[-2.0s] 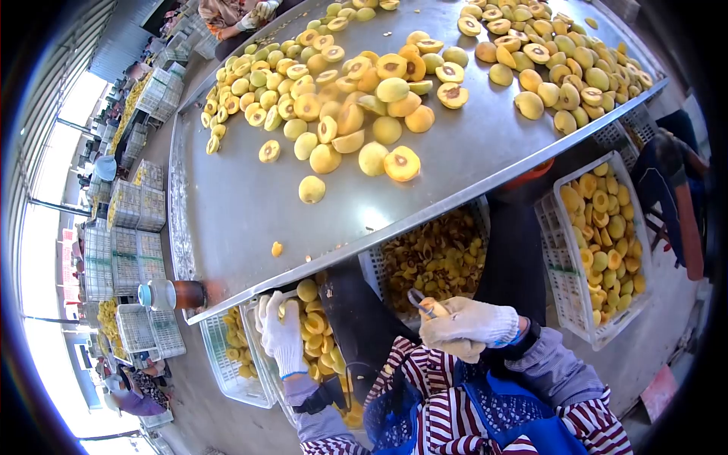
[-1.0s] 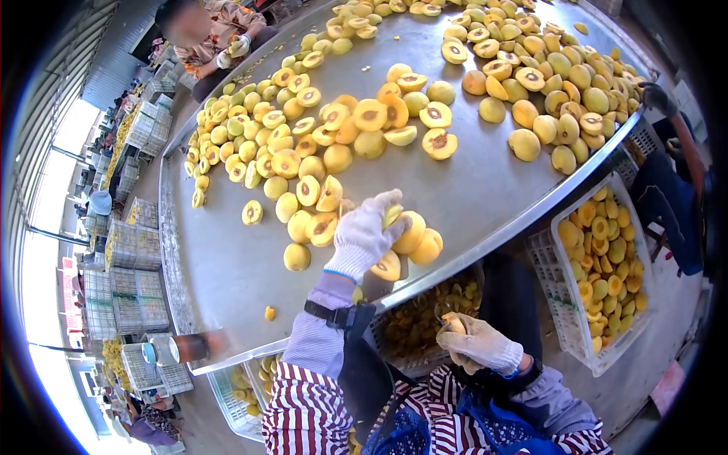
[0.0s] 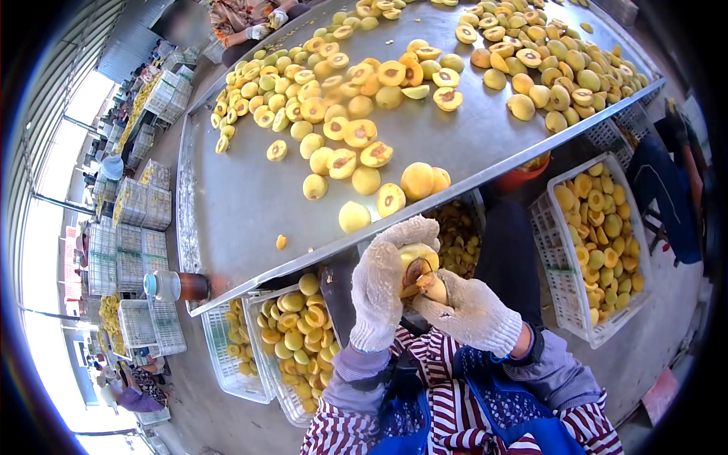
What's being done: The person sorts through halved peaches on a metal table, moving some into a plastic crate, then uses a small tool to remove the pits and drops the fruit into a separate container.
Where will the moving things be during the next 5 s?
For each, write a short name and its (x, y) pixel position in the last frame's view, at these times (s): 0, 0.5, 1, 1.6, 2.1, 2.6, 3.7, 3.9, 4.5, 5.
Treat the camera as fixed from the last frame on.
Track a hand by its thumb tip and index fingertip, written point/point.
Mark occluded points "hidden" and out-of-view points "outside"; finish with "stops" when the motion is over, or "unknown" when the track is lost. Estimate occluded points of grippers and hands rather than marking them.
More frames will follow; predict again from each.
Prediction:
pitting tool with metal loop and wooden handle: (429, 283) (448, 296) (451, 296) (426, 317) (403, 335) (401, 304) (385, 291) (391, 295) (404, 287) (395, 292)
greenish yellow peach half: (416, 268) (450, 276) (419, 292) (376, 330) (314, 305) hidden hidden hidden hidden hidden
pale yellow peach half: (354, 217) (354, 217) (354, 217) (354, 217) (354, 217) (354, 214) (371, 270) (379, 275) (369, 276) (380, 274)
left hand: (390, 244)/(422, 229) (445, 244)/(444, 235) (452, 264)/(436, 231) (429, 293)/(427, 250) (311, 264)/(359, 246) (358, 222)/(335, 209) (305, 270)/(346, 232) (326, 279)/(352, 242) (347, 279)/(353, 240) (331, 280)/(348, 245)
right hand: (417, 308)/(423, 287) (433, 320)/(438, 326) (433, 315)/(448, 335) (430, 334)/(431, 348) (404, 370)/(412, 374) (393, 330)/(402, 328) (371, 314)/(380, 308) (373, 319)/(380, 310) (383, 307)/(385, 292) (380, 314)/(385, 303)

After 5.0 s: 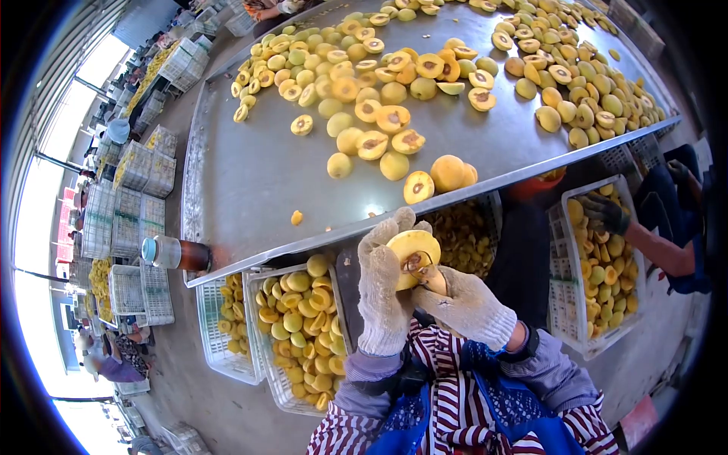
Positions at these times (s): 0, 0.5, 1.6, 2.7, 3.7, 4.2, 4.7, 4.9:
pitting tool with metal loop and wooden handle: (430, 276) (445, 293) (458, 274) (463, 262) (479, 281) (441, 284) hidden hidden
pale yellow peach half: (412, 258) (438, 259) hidden hidden hidden hidden hidden hidden
yellow peach half: (419, 188) (419, 188) (428, 182) (468, 233) (494, 245) (439, 261) (371, 290) (359, 294)
left hand: (379, 255)/(393, 222) (436, 255)/(439, 226) (435, 185)/(413, 170) (449, 213)/(456, 200) (481, 236)/(485, 224) (432, 244)/(438, 228) (382, 279)/(385, 264) (370, 280)/(373, 266)
right hand: (415, 297)/(416, 287) (431, 317)/(435, 335) (446, 295)/(441, 293) (448, 282)/(445, 283) (482, 292)/(472, 316) (448, 290)/(448, 311) (423, 292)/(424, 316) (418, 291)/(416, 317)

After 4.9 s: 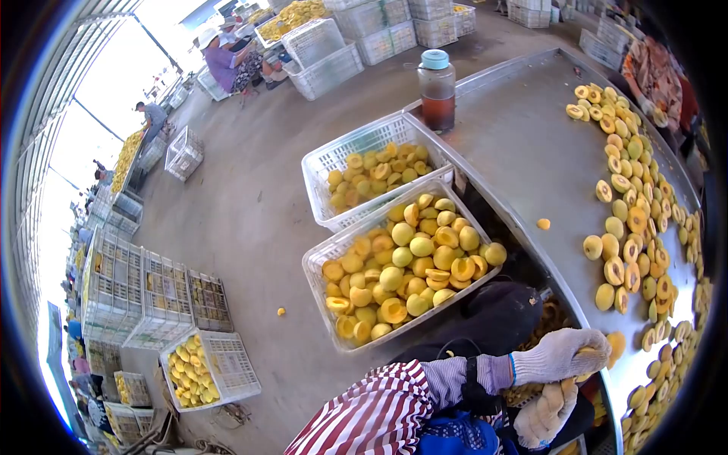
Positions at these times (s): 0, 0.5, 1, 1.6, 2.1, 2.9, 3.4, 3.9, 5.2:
pitting tool with metal loop and wooden handle: hidden hidden hidden (566, 380) (575, 387) (594, 399) (598, 396) (601, 391) (602, 416)
yellow peach half: (587, 356) (558, 320) (553, 330) (568, 358) (510, 298) hidden hidden hidden hidden
yellow peach half: (614, 271) (614, 271) (614, 271) (614, 271) (614, 271) (611, 292) (608, 306) (622, 398) (621, 423)
left hand: (599, 360)/(599, 352) (566, 327)/(565, 318) (562, 334)/(560, 332) (581, 323)/(583, 342) (522, 276)/(524, 275) (629, 287)/(635, 272) (611, 308)/(616, 288) (628, 393)/(624, 384) (630, 418)/(626, 403)
right hand: (575, 387)/(565, 399) (600, 318)/(584, 327) (607, 318)/(587, 326) (576, 387)/(557, 389) (578, 392)/(565, 404) (587, 404)/(574, 421) (600, 397)/(586, 396) (601, 390)/(604, 383) (606, 415)/(613, 401)

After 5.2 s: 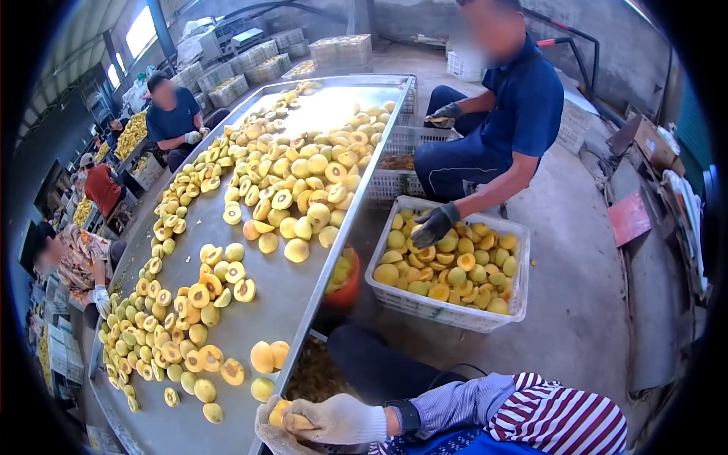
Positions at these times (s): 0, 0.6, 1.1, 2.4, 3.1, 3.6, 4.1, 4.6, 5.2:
pitting tool with metal loop and wooden handle: (298, 422) (315, 433) (319, 436) (320, 449) outside (298, 428) (297, 420) (297, 430) (308, 448)
yellow peach half: (282, 414) (257, 440) (256, 439) outside hidden hidden hidden hidden hidden
yellow peach half: (263, 389) (263, 389) (263, 389) (263, 389) (263, 389) (253, 379) (287, 414) (283, 422) (302, 433)
left hand: (265, 431)/(268, 406) (252, 443)/(261, 417) (274, 438)/(263, 418) (259, 445)/(288, 418) (253, 451)/(240, 448) (258, 383)/(235, 374) (235, 414)/(262, 393) (240, 422)/(255, 399) (242, 425)/(275, 412)
right hand: (291, 429)/(280, 413) (312, 451)/(312, 428) outside/(321, 454) outside outside (300, 447)/(310, 446) (293, 436)/(302, 428) (298, 449)/(311, 451) outside

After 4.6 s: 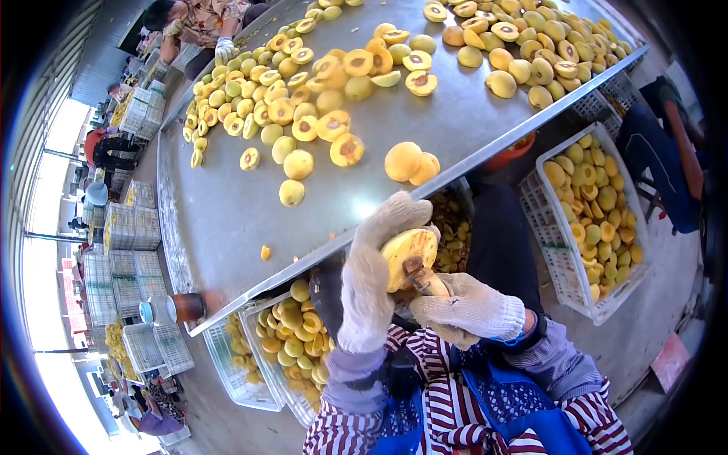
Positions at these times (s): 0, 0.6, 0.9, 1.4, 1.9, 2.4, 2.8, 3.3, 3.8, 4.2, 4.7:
pitting tool with metal loop and wooden handle: (425, 281) (416, 311) (413, 330) (440, 281) (426, 266) (430, 289) (421, 344) (422, 310) (463, 248) (445, 247) (436, 260)
yellow peach half: (408, 258) (411, 286) hidden hidden hidden hidden hidden hidden hidden hidden hidden
large orange peach half: (404, 160) (404, 160) (404, 160) (403, 152) (395, 240) (425, 259) (376, 261) hidden hidden hidden hidden
orange peach half: (425, 168) (425, 168) (425, 168) (425, 168) (425, 168) (425, 168) (425, 168) (425, 168) (416, 145) (417, 210) (391, 259)
left hand: (384, 237)/(415, 211) (371, 241)/(422, 242) (298, 284)/(281, 274) (399, 137)/(394, 132) (362, 218)/(380, 201) (407, 231)/(408, 217) (333, 232)/(379, 219) (384, 209)/(381, 188) (428, 147)/(417, 138) (390, 214)/(405, 180) (400, 261)/(390, 222)
right hand: (412, 309)/(416, 317) (419, 329)/(412, 343) (408, 354)/(421, 361) (428, 301)/(432, 309) (408, 289)/(419, 272) (412, 310)/(418, 321) (424, 372)/(426, 376) (414, 337)/(426, 339) (447, 268)/(454, 270) (428, 268)/(430, 264) (417, 284)/(416, 272)

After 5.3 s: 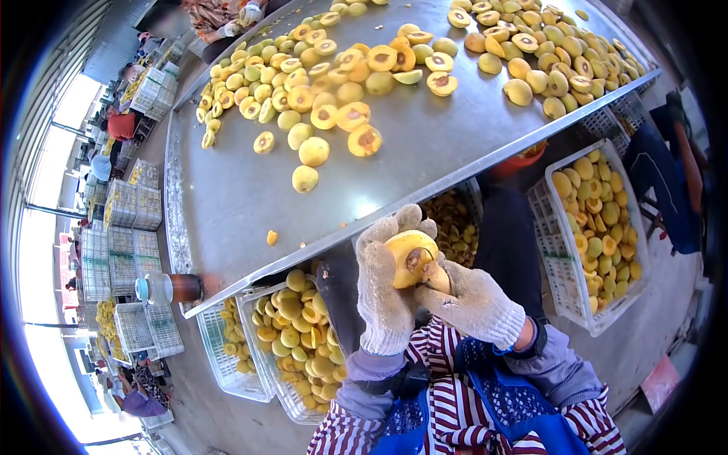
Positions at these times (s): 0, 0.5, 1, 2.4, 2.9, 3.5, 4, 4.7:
pitting tool with metal loop and wooden handle: (432, 273) hidden hidden (444, 149) (447, 153) (448, 155) (449, 154) (451, 149)
peach half with reddish center: (364, 141) (364, 141) (364, 141) (364, 141) (371, 171) (404, 173) stops
peach half with reddish center: (353, 116) (353, 116) (353, 116) (353, 116) (365, 144) (341, 197) stops
pale yellow peach half: (305, 179) (305, 179) (305, 179) hidden (295, 181) (337, 211) (337, 211) hidden
yellow peach half: (314, 151) (314, 151) (314, 151) hidden (310, 166) (318, 186) hidden hidden
yellow peach half with pit: (325, 116) (325, 116) (325, 116) (325, 116) (331, 149) (337, 185) (338, 177) (338, 177)
golden peach half: (349, 93) (349, 93) (349, 93) (349, 93) (371, 117) (364, 166) (373, 172) (373, 172)
pale yellow peach half: (289, 121) (289, 121) (289, 121) (289, 121) (289, 121) (307, 124) (344, 154) (344, 154)
large orange peach half: (300, 99) (300, 99) (300, 99) (300, 99) (300, 99) (300, 99) (316, 91) (286, 105)
left hand: (375, 251)/(393, 220) (422, 271)/(417, 239) (416, 292)/(408, 263) (338, 145)/(324, 127) (370, 121)/(357, 110) (305, 126)/(292, 118) (317, 87)/(307, 78) (278, 98)/(274, 100)
right hand: (418, 294)/(424, 272) (440, 311)/(446, 321) (416, 328)/(423, 338) (434, 165)/(440, 175) (434, 165)/(442, 174) (433, 166)/(441, 175) (437, 165)/(442, 173) (443, 159)/(449, 175)

